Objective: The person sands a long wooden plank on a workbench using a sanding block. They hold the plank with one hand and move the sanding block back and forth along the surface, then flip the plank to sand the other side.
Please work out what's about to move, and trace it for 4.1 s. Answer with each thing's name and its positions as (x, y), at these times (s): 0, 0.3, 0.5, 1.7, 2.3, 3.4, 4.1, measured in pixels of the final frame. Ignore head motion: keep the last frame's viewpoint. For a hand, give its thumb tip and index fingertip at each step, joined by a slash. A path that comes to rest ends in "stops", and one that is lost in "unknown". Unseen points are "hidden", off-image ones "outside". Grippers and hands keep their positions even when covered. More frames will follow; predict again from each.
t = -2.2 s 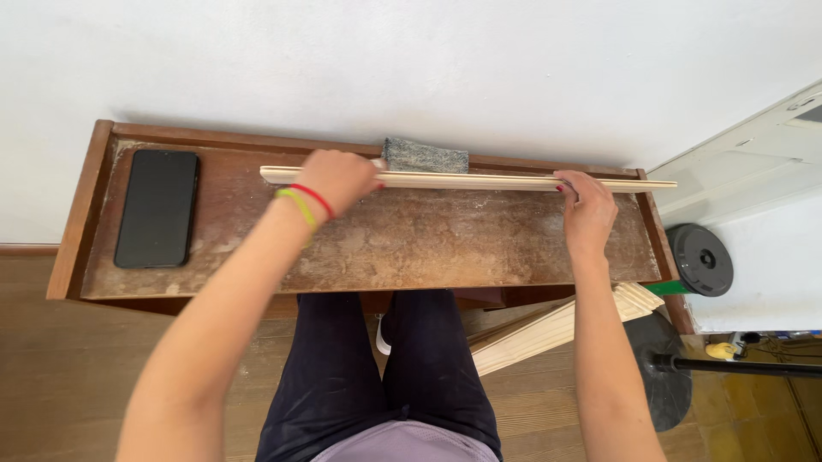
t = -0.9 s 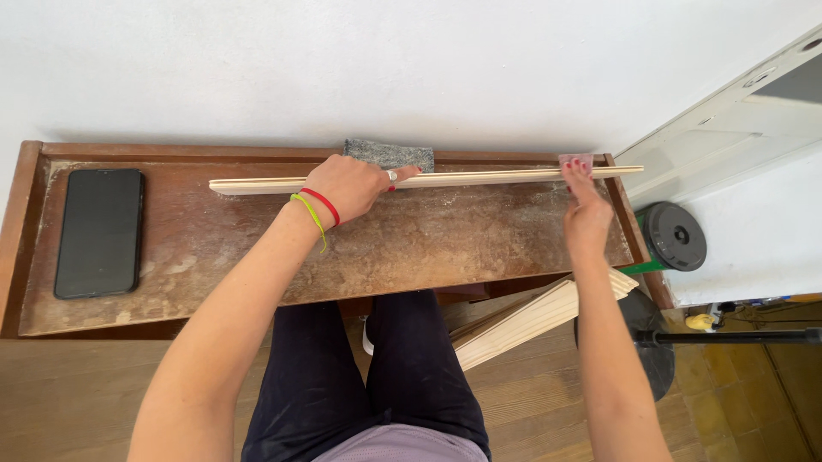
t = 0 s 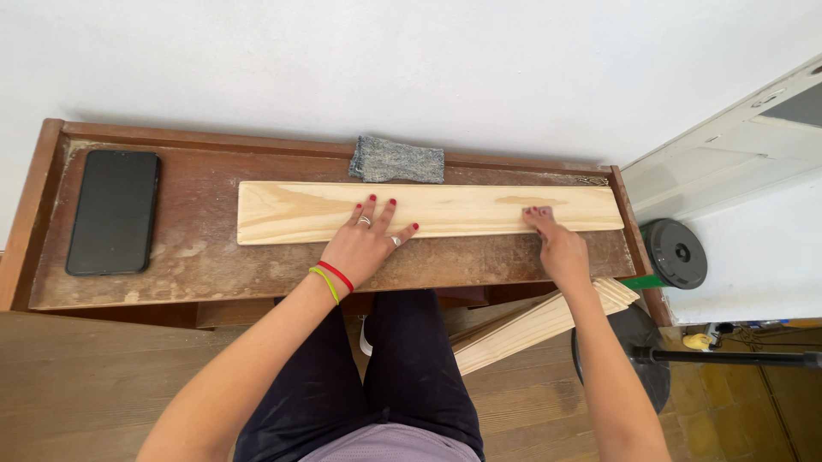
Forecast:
small purple sandpaper piece: (537, 213) (538, 202) (504, 209) (485, 207) (448, 209) (433, 205) (422, 187)
left hand: (389, 238)/(416, 225) (391, 239)/(416, 225) (393, 239)/(415, 226) (408, 246)/(409, 210) (408, 249)/(410, 213) (400, 251)/(394, 200) (398, 249)/(395, 210)
right hand: (547, 237)/(524, 220) (544, 221)/(520, 206) (516, 228)/(493, 217) (493, 223)/(480, 209) (457, 223)/(436, 215) (445, 210)/(421, 209) (428, 183)/(409, 187)

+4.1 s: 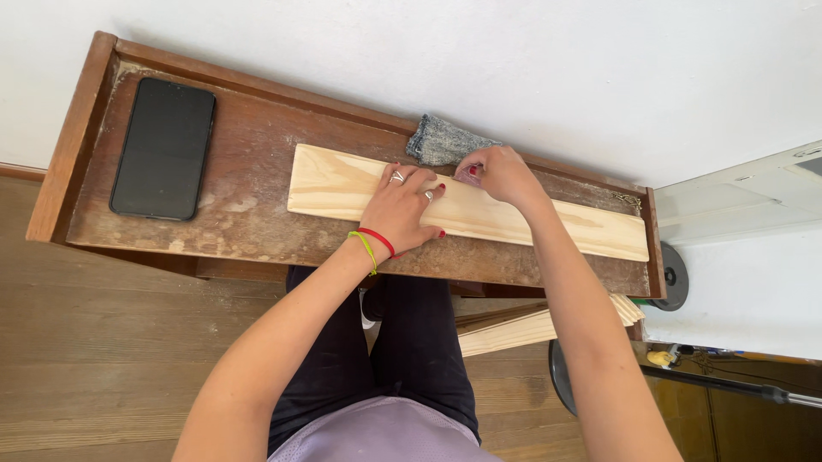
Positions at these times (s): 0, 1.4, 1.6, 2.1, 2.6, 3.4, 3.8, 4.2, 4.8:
small purple sandpaper piece: (470, 175) (475, 188) (488, 199) (489, 204) (485, 210) (439, 210) (429, 179) (428, 161) (424, 151)
left hand: (437, 233)/(441, 193) (439, 236)/(438, 178) (438, 238)/(437, 184) (438, 234)/(439, 184) (435, 238)/(436, 167) (401, 230)/(392, 160) (407, 226)/(413, 205) stops
right hand: (478, 172)/(457, 172) (482, 205)/(457, 193) (502, 222)/(477, 203) (500, 223)/(476, 206) (499, 230)/(473, 215) (449, 224)/(424, 218) (439, 179)/(418, 179) (443, 159)/(417, 164) (436, 141)/(408, 141)

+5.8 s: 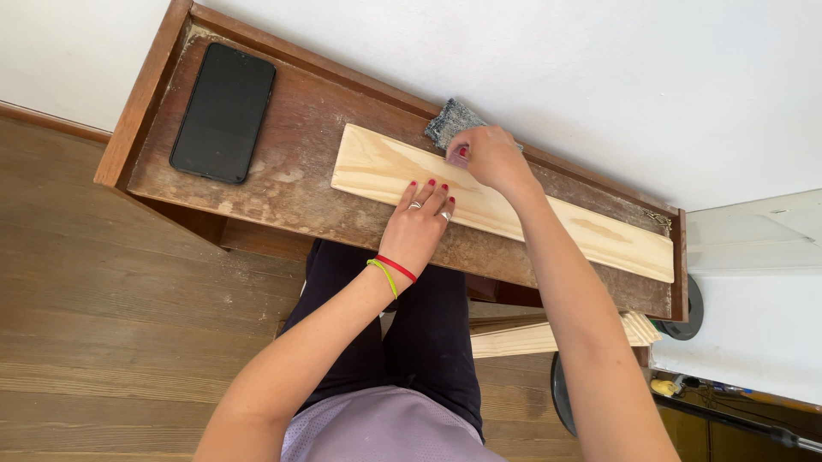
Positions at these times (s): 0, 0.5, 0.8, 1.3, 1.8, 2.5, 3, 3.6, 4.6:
small purple sandpaper piece: (459, 154) (471, 170) (484, 193) (479, 202) (473, 207) (445, 170) (443, 152) (415, 142) (445, 164)
left hand: (442, 215)/(452, 200) (408, 209)/(412, 175) (407, 210)/(411, 175) (406, 209)/(411, 174) (406, 208)/(409, 175) (400, 204)/(410, 182) (400, 204)/(411, 183) (402, 205)/(412, 183) (398, 203)/(402, 185)
right hand: (470, 152)/(445, 154) (471, 192)/(453, 181) (490, 214)/(471, 198) (488, 223)/(467, 209) (487, 229)/(460, 219) (434, 173)/(435, 167) (441, 146)/(434, 148) (415, 138)/(404, 138) (442, 186)/(424, 173)

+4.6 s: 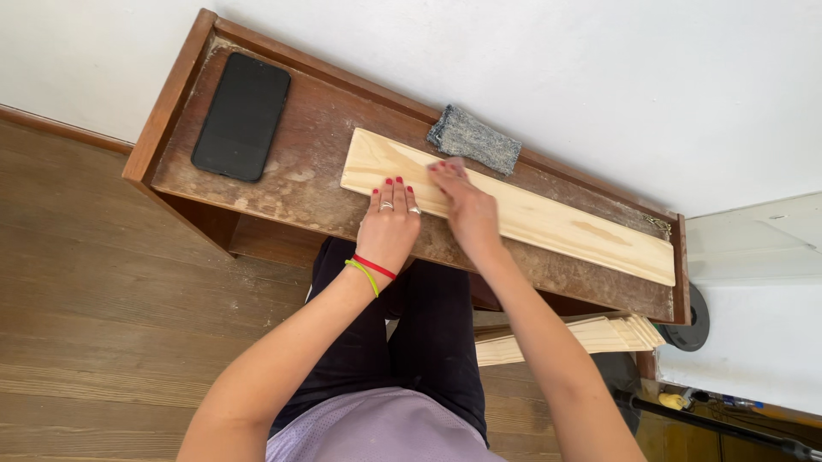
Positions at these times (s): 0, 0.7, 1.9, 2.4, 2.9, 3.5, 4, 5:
small purple sandpaper piece: (450, 167) (440, 199) (413, 141) (414, 154) (435, 160) (409, 170) (410, 163) (362, 132)
left hand: (404, 205)/(409, 187) (396, 206)/(403, 196) (398, 202)/(404, 196) (371, 187)/(378, 180) (368, 192)/(374, 179) (365, 191)/(374, 179) (397, 211)/(402, 194) (392, 221)/(402, 197)
right hand: (447, 187)/(430, 175) (447, 223)/(426, 215) (423, 139)/(404, 142) (427, 166)/(408, 164) (442, 176)/(418, 172) (414, 193)/(393, 186) (415, 186)/(397, 177) (374, 142)/(345, 151)

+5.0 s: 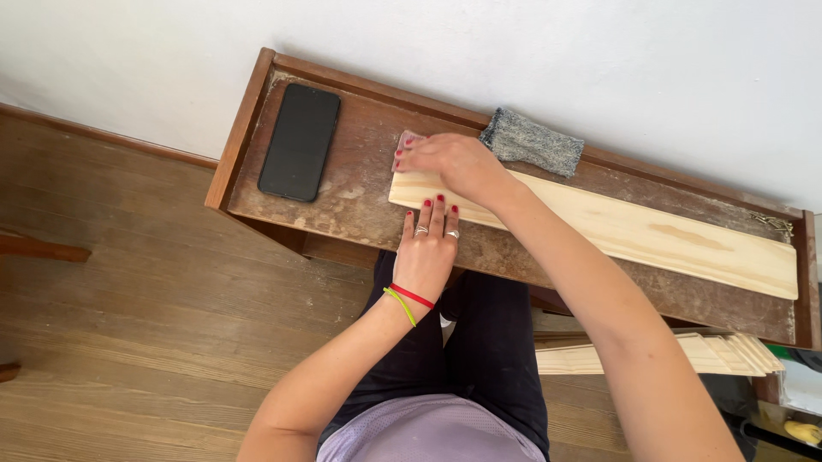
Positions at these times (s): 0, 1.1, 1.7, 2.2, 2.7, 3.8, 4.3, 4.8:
small purple sandpaper piece: (408, 148) (420, 150) (469, 177) (477, 193) (493, 203) (533, 199) (507, 165) (519, 168)
left hand: (444, 232)/(453, 207) (447, 226)/(456, 204) (421, 208)/(421, 178) (416, 209)/(417, 180) (414, 207)/(414, 180) (458, 223)/(463, 188) (504, 240)/(525, 217) (498, 237)/(524, 217)
right hand: (421, 157)/(394, 167) (422, 150)/(409, 154) (480, 199)/(453, 189) (485, 214)/(461, 204) (510, 224)/(482, 217) (542, 223)/(516, 210) (516, 161)/(496, 171) (534, 163)/(513, 172)

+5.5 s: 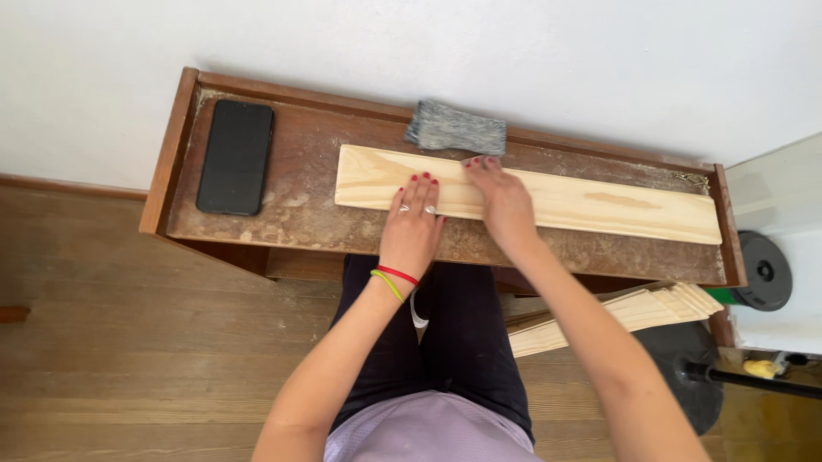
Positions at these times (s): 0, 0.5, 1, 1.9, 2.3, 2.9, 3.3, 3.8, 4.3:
small purple sandpaper piece: (482, 164) (468, 175) (490, 183) (448, 204) (468, 190) (461, 194) (480, 166) (476, 155) (464, 152)
left hand: (443, 215)/(435, 180) (429, 214)/(397, 166) (430, 215)/(398, 166) (424, 215)/(398, 167) (422, 213)/(398, 166) (419, 210)/(418, 174) (467, 219)/(484, 205) stops
right hand: (487, 183)/(465, 174) (472, 195)/(452, 183) (496, 209)/(475, 190) (461, 227)/(433, 217) (476, 214)/(453, 202) (472, 217)/(447, 209) (473, 174)/(469, 166) (489, 154)/(469, 160) (477, 150)/(452, 156)

